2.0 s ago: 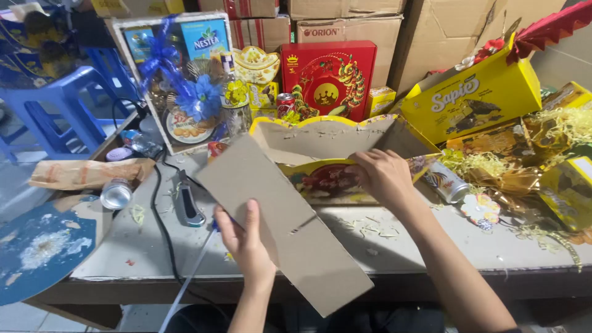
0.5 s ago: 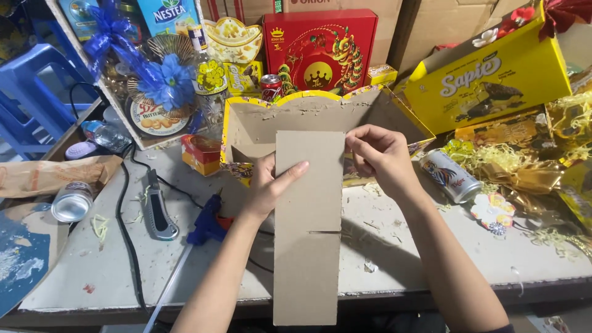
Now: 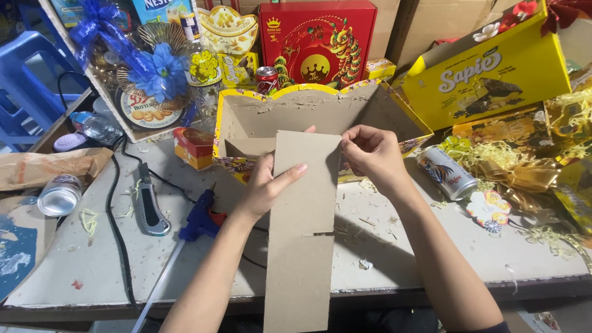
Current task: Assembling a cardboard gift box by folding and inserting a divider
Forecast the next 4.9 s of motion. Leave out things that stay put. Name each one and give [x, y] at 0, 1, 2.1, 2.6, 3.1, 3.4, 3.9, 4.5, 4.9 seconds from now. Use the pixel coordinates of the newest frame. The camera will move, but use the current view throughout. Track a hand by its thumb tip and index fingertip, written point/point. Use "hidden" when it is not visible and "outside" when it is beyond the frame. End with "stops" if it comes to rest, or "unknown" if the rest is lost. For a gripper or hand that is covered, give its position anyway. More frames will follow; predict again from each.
slotted grey cardboard divider: [302, 229] [301, 240] [298, 232] [298, 231] [291, 236] stops
left hand: [306, 170]/[315, 148] [305, 153]/[305, 155] [302, 142]/[293, 152] [302, 145]/[300, 155] [295, 150]/[293, 159] [297, 141]/[286, 150] [297, 144]/[290, 158] [284, 152]/[279, 162] [284, 155]/[279, 164]
right hand: [342, 143]/[340, 144] [338, 147]/[333, 154] [341, 139]/[337, 135] [337, 145]/[334, 144] [339, 142]/[339, 142] [334, 140]/[329, 137] stops

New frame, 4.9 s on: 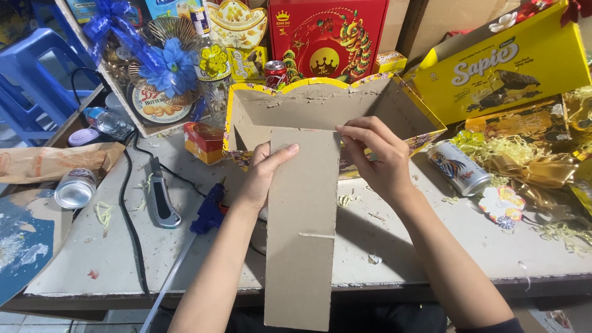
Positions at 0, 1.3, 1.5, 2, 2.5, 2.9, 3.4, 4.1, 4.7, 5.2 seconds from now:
left hand: [295, 150]/[289, 159] [294, 151]/[291, 158] [299, 139]/[294, 149] [304, 134]/[297, 143] [308, 141]/[303, 151] [309, 137]/[308, 151] [301, 133]/[298, 139] [304, 135]/[301, 141] [298, 150]/[298, 155] [290, 140]/[280, 146]
right hand: [346, 132]/[338, 131] [347, 135]/[345, 138] [368, 123]/[359, 134] [346, 138]/[346, 134] [340, 150]/[342, 151] [343, 147]/[347, 150] [351, 137]/[344, 140] [343, 142]/[342, 147] [349, 146]/[351, 149] [351, 133]/[340, 139]

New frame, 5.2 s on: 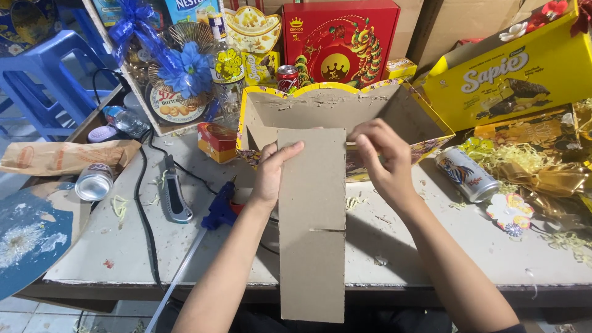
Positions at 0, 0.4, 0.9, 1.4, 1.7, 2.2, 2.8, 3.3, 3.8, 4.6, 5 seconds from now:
slotted grey cardboard divider: [313, 224] [310, 224] [308, 226] [307, 226] [310, 221] [309, 221] [307, 213] [311, 224] [311, 222] [306, 222] [309, 217]
left hand: [301, 140]/[291, 146] [314, 139]/[316, 145] [313, 146]/[309, 150] [313, 136]/[293, 142] [308, 128]/[288, 133] [310, 128]/[303, 131] [287, 131]/[282, 142] [309, 137]/[316, 143] [302, 143]/[298, 158] [315, 132]/[310, 144] [304, 128]/[302, 140]
right hand: [361, 135]/[349, 140] [347, 153]/[345, 155] [349, 159]/[348, 159] [347, 152]/[344, 154] [345, 148]/[347, 152] [347, 151]/[350, 156] [376, 129]/[372, 163] [341, 158]/[341, 160] [345, 152]/[342, 164] [342, 156]/[345, 159] [350, 152]/[353, 153]

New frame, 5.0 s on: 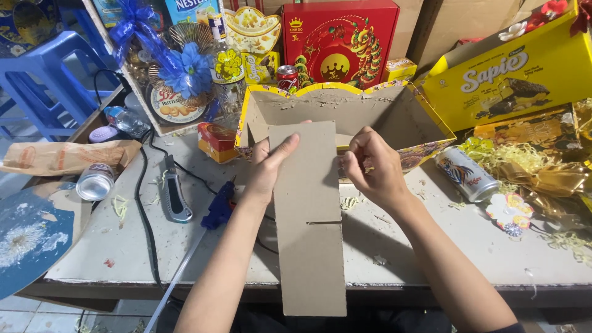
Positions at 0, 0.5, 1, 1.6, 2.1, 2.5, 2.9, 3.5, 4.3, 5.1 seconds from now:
left hand: [303, 128]/[301, 140] [301, 123]/[287, 142] [297, 131]/[303, 127] [303, 133]/[308, 137] [303, 118]/[283, 137] [297, 123]/[289, 143] [302, 127]/[299, 142] [298, 130]/[302, 133] [293, 118]/[286, 136] [290, 138]/[275, 147]
right hand: [349, 152]/[352, 153] [351, 147]/[354, 154] [335, 159]/[336, 158] [333, 160]/[340, 161] [344, 151]/[351, 156] [333, 160]/[334, 155] [335, 166]/[337, 165] [336, 163]/[342, 164] [332, 158]/[331, 163] [331, 165]/[333, 168]

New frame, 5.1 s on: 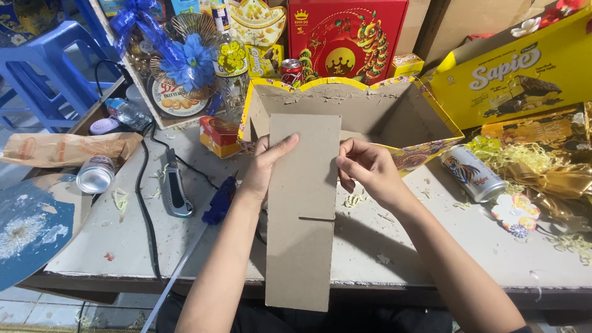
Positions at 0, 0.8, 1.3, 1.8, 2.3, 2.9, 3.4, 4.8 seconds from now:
left hand: [295, 134]/[280, 142] [292, 125]/[278, 132] [289, 131]/[276, 138] [289, 134]/[278, 141] [300, 129]/[283, 144] [310, 132]/[305, 146] [293, 131]/[278, 138] [293, 132]/[281, 142]
right hand: [336, 162]/[339, 165] [348, 150]/[350, 178] [338, 162]/[337, 159] [334, 163]/[337, 163] [339, 162]/[336, 164] [339, 166]/[340, 171] [351, 157]/[342, 163] [339, 169]/[339, 171]

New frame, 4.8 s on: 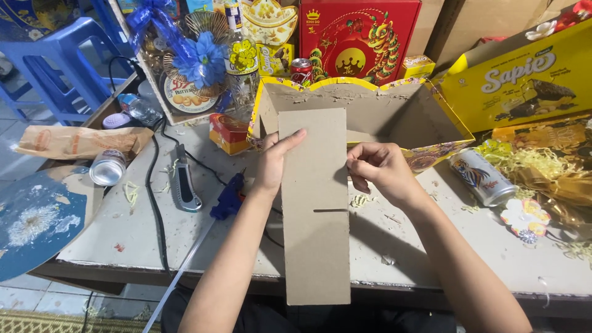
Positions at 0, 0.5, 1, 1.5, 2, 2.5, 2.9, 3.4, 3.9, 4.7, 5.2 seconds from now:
slotted grey cardboard divider: [315, 205] [310, 215] [323, 203] [316, 196] [316, 201] [321, 201] [318, 193] [314, 198] [315, 195] [320, 181] [322, 185]
left hand: [303, 129]/[291, 139] [309, 134]/[299, 140] [298, 127]/[285, 135] [289, 121]/[281, 125] [305, 121]/[288, 132] [334, 143]/[316, 138] [320, 135]/[302, 125] [315, 143]/[300, 135] [314, 140]/[306, 130] [320, 144]/[320, 134] [323, 154]/[324, 143]
right hand: [348, 166]/[347, 169] [348, 176]/[350, 178] [352, 159]/[350, 161] [380, 136]/[380, 152] [345, 157]/[345, 154] [351, 156]/[349, 155] [363, 142]/[358, 150] [356, 154]/[351, 152] [342, 163]/[346, 160] [355, 142]/[354, 139] [353, 150]/[358, 153]

